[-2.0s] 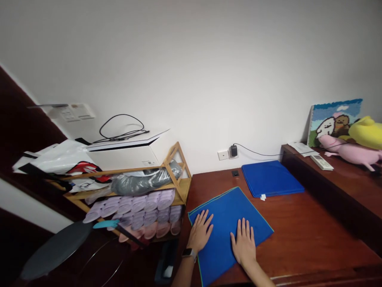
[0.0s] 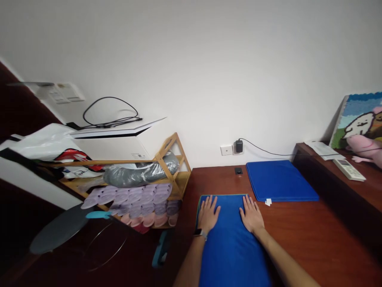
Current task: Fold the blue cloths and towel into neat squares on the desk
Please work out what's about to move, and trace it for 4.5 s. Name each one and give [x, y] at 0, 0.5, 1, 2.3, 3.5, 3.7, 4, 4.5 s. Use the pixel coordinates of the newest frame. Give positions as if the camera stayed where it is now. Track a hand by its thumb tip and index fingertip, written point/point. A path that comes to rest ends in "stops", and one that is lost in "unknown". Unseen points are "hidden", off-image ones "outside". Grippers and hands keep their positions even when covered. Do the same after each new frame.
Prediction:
left hand: [220, 207]/[218, 197] [218, 207]/[217, 196] [214, 205]/[212, 195] [227, 244]/[225, 226] [200, 253]/[199, 237] [196, 255]/[199, 240] [194, 255]/[196, 249] outside
right hand: [241, 208]/[244, 197] [242, 207]/[244, 196] [242, 207]/[244, 196] [250, 238]/[252, 222] [252, 246]/[253, 229] stops

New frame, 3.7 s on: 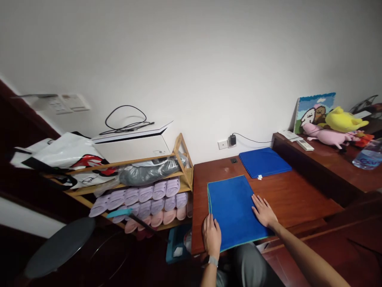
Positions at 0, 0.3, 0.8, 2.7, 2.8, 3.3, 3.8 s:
blue cloth with green trim: [235, 210] [235, 210] [235, 210] [238, 212] [238, 207] [245, 212] [250, 201]
left hand: [214, 220]/[213, 212] [212, 220]/[212, 218] [219, 246]/[215, 253] [215, 237]/[211, 238] [212, 225]/[209, 221] [202, 177]/[195, 171] [201, 190]/[195, 184]
right hand: [252, 206]/[251, 196] [253, 205]/[251, 195] [253, 205]/[251, 195] [274, 221]/[271, 218] [273, 211]/[272, 208] [294, 161]/[286, 164] [317, 183]/[303, 176]

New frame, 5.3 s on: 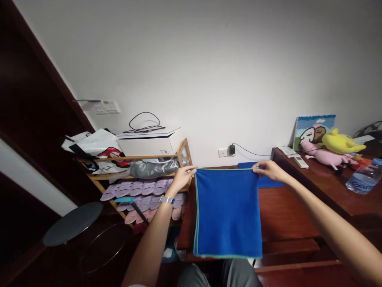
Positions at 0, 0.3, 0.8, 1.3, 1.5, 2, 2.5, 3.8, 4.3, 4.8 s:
blue cloth with green trim: [227, 211] [221, 167] [227, 202] [226, 209] stops
left hand: [199, 169]/[198, 168] [195, 157]/[195, 157] [202, 231]/[208, 229] [200, 246]/[205, 241] [203, 236]/[208, 231] [221, 216]/[221, 205] [238, 189]/[237, 184] [230, 191]/[227, 184] [213, 189]/[212, 183] [241, 205]/[239, 198]
right hand: [251, 170]/[253, 171] [248, 159]/[248, 159] [255, 222]/[251, 223] [255, 236]/[255, 239] [249, 212]/[245, 210] [238, 196]/[239, 190] [238, 191]/[239, 185] [238, 189]/[239, 183] [238, 192]/[239, 186] [241, 204]/[241, 196]

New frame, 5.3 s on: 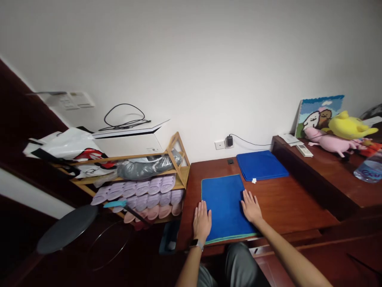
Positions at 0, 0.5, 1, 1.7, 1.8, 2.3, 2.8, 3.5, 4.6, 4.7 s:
blue cloth with green trim: [226, 206] [226, 206] [226, 206] [226, 206] [226, 206] [226, 206] [226, 206] [225, 209] [263, 138] [266, 137]
left hand: [210, 211]/[206, 201] [225, 221]/[222, 209] [214, 228]/[211, 214] [213, 232]/[209, 216] [212, 234]/[209, 218] [211, 231]/[209, 215] [214, 235]/[216, 222] [204, 247]/[209, 240] [246, 127]/[241, 129] [247, 134]/[244, 134]
right hand: [242, 202]/[244, 193] [244, 216]/[244, 204] [245, 216]/[245, 204] [244, 219]/[245, 205] [244, 220]/[245, 206] [243, 218]/[244, 204] [245, 218]/[244, 206] [259, 234]/[250, 227] [293, 123]/[290, 123] [295, 130]/[292, 129]

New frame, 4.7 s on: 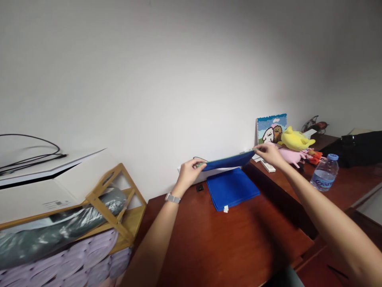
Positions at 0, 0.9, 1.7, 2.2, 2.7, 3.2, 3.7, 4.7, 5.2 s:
blue cloth with green trim: [228, 162] [236, 195] [230, 233] [233, 241] [231, 236] [229, 232] [231, 238] [229, 230] [234, 236]
left hand: [206, 162]/[204, 162] [226, 224]/[230, 217] [212, 271]/[213, 253] [207, 215]/[208, 207] [209, 204]/[207, 201] [203, 198]/[204, 197] [224, 242]/[226, 227] [219, 259]/[223, 252] [219, 255]/[222, 236]
right hand: [255, 150]/[253, 150] [266, 210]/[260, 204] [254, 249]/[251, 239] [247, 201]/[246, 201] [243, 195]/[243, 194] [243, 191]/[242, 193] [248, 230]/[245, 219] [257, 245]/[250, 242] [257, 244]/[250, 231]

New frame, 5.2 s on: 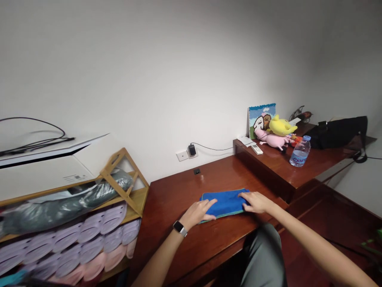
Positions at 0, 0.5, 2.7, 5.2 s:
blue cloth with green trim: [226, 203] [226, 171] hidden hidden
left hand: [213, 216]/[216, 203] [208, 175]/[212, 169] [179, 231]/[176, 223] [179, 233]/[177, 225]
right hand: [243, 206]/[238, 199] [244, 168]/[241, 165] unknown

